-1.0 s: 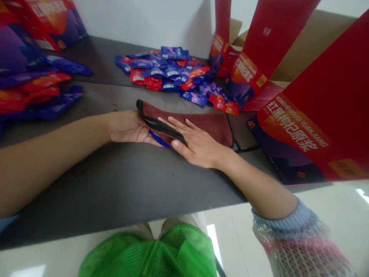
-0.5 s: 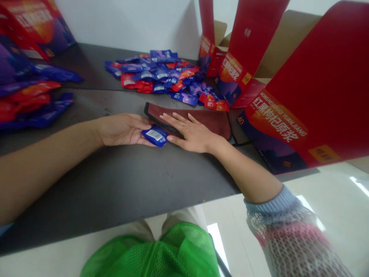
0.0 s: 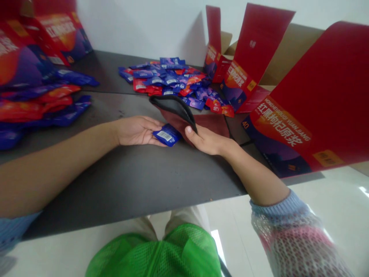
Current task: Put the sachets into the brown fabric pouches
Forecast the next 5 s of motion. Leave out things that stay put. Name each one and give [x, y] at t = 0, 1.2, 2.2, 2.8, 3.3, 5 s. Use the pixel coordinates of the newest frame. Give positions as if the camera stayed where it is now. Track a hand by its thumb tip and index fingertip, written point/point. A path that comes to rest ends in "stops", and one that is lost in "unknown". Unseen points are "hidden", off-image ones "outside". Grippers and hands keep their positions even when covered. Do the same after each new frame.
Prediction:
brown fabric pouch with black trim: [187, 118] [194, 127] [187, 121] [182, 120] [180, 125] [184, 133]
right hand: [184, 130]/[171, 119] [186, 122]/[183, 123] [181, 131]/[176, 122] [184, 127]/[169, 108] [186, 143]/[163, 129] [171, 152]/[153, 135]

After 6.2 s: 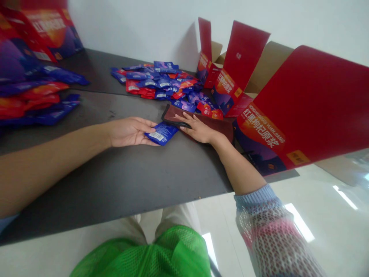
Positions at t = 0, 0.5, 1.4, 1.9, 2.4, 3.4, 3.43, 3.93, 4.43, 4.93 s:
brown fabric pouch with black trim: [197, 123] [184, 127] [187, 130] [198, 123] [178, 130] [198, 107] [197, 106] [168, 133] [173, 133] [193, 122]
blue sachet: [162, 134] [156, 141] [153, 143] [161, 135] [161, 149] [164, 121] [162, 123] [158, 140] [153, 158] [161, 142]
left hand: [157, 133]/[167, 129] [157, 133]/[166, 130] [158, 135]/[168, 130] [157, 133]/[167, 131] [155, 133]/[166, 128] [139, 128]/[149, 114] [141, 131]/[150, 117] [164, 163]/[167, 165] [168, 181]/[167, 172] [169, 171]/[168, 160]
right hand: [179, 129]/[172, 118] [175, 142]/[156, 126] [177, 130]/[174, 137] [187, 114]/[184, 124] [164, 149]/[150, 135] [201, 102]/[192, 99] [202, 102]/[193, 98] [159, 148]/[141, 134] [159, 157]/[147, 140] [177, 125]/[173, 106]

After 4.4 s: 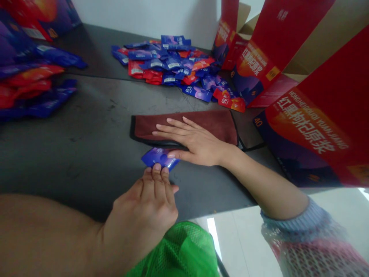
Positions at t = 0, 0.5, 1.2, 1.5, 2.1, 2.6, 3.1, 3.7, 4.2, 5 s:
brown fabric pouch with black trim: [184, 129] [210, 115] [177, 131] [202, 110] [173, 126] [187, 121] [208, 110] [181, 128] [199, 112] [180, 124]
blue sachet: [160, 158] [170, 139] [170, 137] [170, 136] [166, 138] [162, 140] [173, 136] [172, 136] [171, 135] hidden
left hand: [178, 189]/[176, 173] [179, 176]/[177, 160] [173, 167]/[168, 165] [173, 170]/[168, 155] [179, 169]/[169, 158] [179, 170]/[173, 158] [179, 173]/[175, 158] [178, 169]/[171, 153] stops
right hand: [167, 159]/[152, 136] [190, 118]/[184, 93] [171, 162]/[155, 136] [188, 124]/[179, 109] [171, 153]/[152, 129] [180, 138]/[164, 121] [194, 113]/[187, 105] [175, 154]/[159, 133] [183, 124]/[178, 107] [185, 141]/[162, 124]

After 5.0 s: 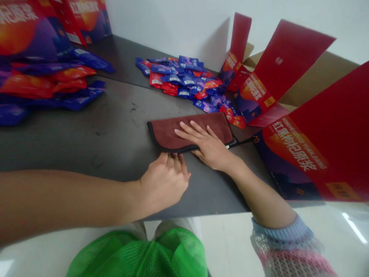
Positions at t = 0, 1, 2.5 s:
right hand: [192, 148]/[175, 130] [201, 132]/[193, 103] [190, 138]/[179, 120]

